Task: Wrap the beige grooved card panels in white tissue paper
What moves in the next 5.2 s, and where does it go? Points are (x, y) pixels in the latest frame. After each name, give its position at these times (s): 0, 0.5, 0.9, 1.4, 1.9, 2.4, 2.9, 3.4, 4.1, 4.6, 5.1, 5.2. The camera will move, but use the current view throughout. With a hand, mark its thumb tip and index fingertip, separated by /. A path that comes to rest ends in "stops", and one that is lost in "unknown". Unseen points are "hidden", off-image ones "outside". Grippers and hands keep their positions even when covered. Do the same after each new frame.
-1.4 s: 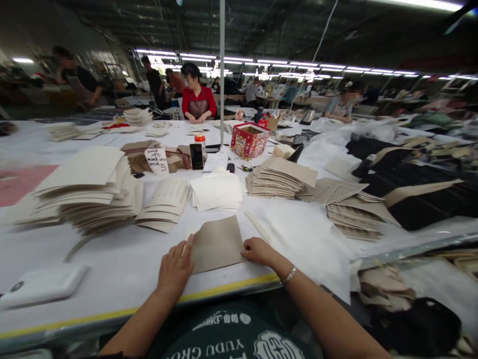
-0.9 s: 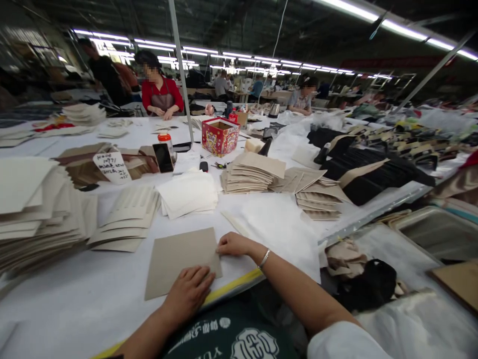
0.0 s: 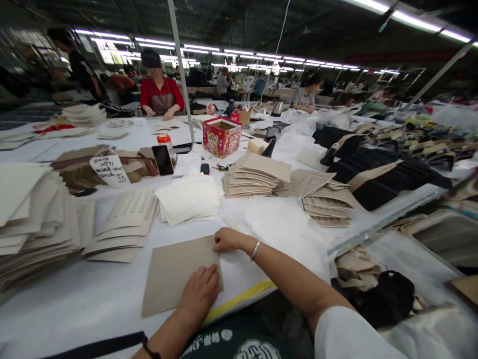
left hand: (216, 284)/(218, 278) (214, 284)/(216, 276) (214, 285)/(216, 273) (182, 290)/(191, 276) (171, 330)/(179, 312) (186, 299)/(182, 296) (184, 293)/(175, 283) (178, 274)/(170, 271) (181, 258)/(185, 249) (174, 264)/(173, 251) (171, 276)/(169, 260) (174, 288)/(170, 263)
right hand: (217, 250)/(217, 249) (217, 241)/(217, 242) (216, 242)/(215, 241) (216, 252)/(212, 246) (215, 310)/(204, 302) (204, 294)/(201, 292) (204, 283)/(205, 277) (202, 268)/(205, 263) (192, 255)/(188, 250) (217, 250)/(208, 244) (238, 248)/(231, 240) (241, 233)/(237, 230)

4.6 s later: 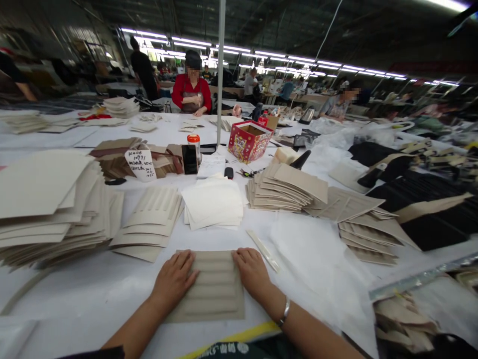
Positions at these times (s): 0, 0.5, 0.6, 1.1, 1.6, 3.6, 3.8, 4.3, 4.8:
taupe grooved card panel: (208, 285) (210, 286) (208, 287) (211, 275) hidden (201, 305) (198, 308) (200, 304) (200, 296)
flat cream creasing stick: (263, 250) (257, 244) (258, 242) (258, 238) (246, 239) (291, 258) (279, 267) (233, 281) (237, 285)
left hand: (195, 271)/(195, 256) (192, 284)/(190, 265) (194, 297)/(191, 269) (204, 286)/(195, 258) unknown
right hand: (240, 264)/(231, 255) (265, 267)/(256, 256) (267, 251)/(263, 245) (257, 241)/(258, 237) (245, 239)/(243, 239) (287, 260)/(286, 263) (271, 270)/(266, 271) (226, 282)/(226, 285) (228, 285)/(227, 289)

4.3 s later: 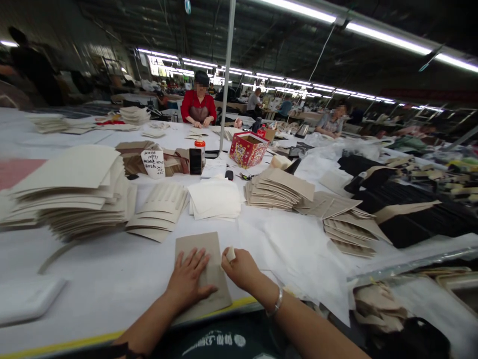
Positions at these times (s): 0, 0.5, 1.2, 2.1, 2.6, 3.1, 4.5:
taupe grooved card panel: (201, 274) (201, 269) hidden (204, 265) stops
flat cream creasing stick: (230, 255) (233, 259) (228, 264) (211, 233) (213, 239) (224, 250) (203, 234)
left hand: (214, 288)/(210, 256) (213, 275)/(209, 251) unknown
right hand: (224, 254)/(224, 258) (225, 256)/(224, 262) (221, 263)/(221, 267) (208, 236)/(208, 240) (211, 247)/(211, 252) (220, 251)/(219, 257) (200, 240)/(201, 243)

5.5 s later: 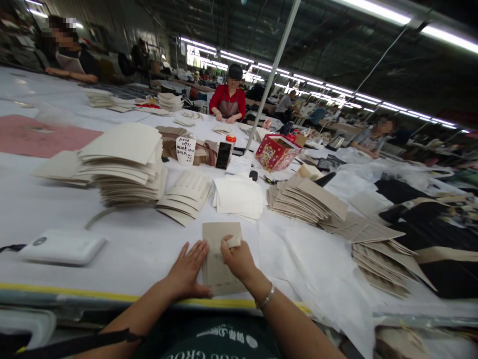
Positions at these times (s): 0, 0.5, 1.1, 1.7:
flat cream creasing stick: (232, 242) (228, 264) (233, 265) (218, 244)
right hand: (224, 241)/(221, 246) (220, 262)/(220, 269) (227, 259)/(226, 281) (213, 248)/(211, 251)

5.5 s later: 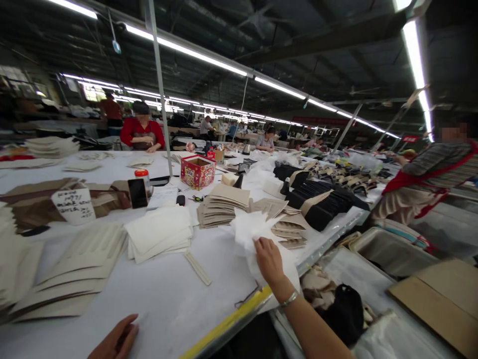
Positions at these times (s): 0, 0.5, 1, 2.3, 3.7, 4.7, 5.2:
white tissue paper sheet: (258, 239) (250, 250) (249, 264) stops
cream grooved card panel: (93, 244) (93, 244) (85, 251) (144, 322) (107, 333) stops
taupe sheet with white back: (158, 226) (158, 226) (158, 226) (158, 226) (148, 287) (146, 304) (148, 303)
right hand: (260, 251)/(254, 243) (245, 274)/(244, 259) (179, 292)/(171, 284) (179, 319)/(173, 314) (142, 346)/(132, 343) (128, 355)/outside (132, 353)/outside

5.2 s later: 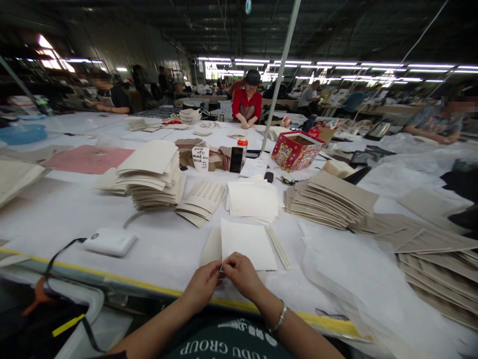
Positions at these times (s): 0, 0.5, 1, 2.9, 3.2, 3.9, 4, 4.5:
taupe sheet with white back: (246, 244) (245, 247) (237, 264) (230, 332) (241, 288) (238, 234) stops
thin white backing paper: hidden hidden (306, 255) (384, 314) stops
left hand: (224, 270)/(231, 265) (225, 265)/(226, 269) (206, 251)/(203, 235) (204, 337)/(214, 318) (217, 287)/(221, 273) (228, 238)/(224, 232) (226, 242)/(222, 235) (226, 244)/(221, 237)
right hand: (227, 266)/(223, 273) (228, 269)/(224, 273) (340, 245)/(340, 250) outside/(253, 325) (262, 306)/(254, 291) (264, 255)/(263, 253) (264, 256)/(265, 255) (264, 255)/(268, 260)

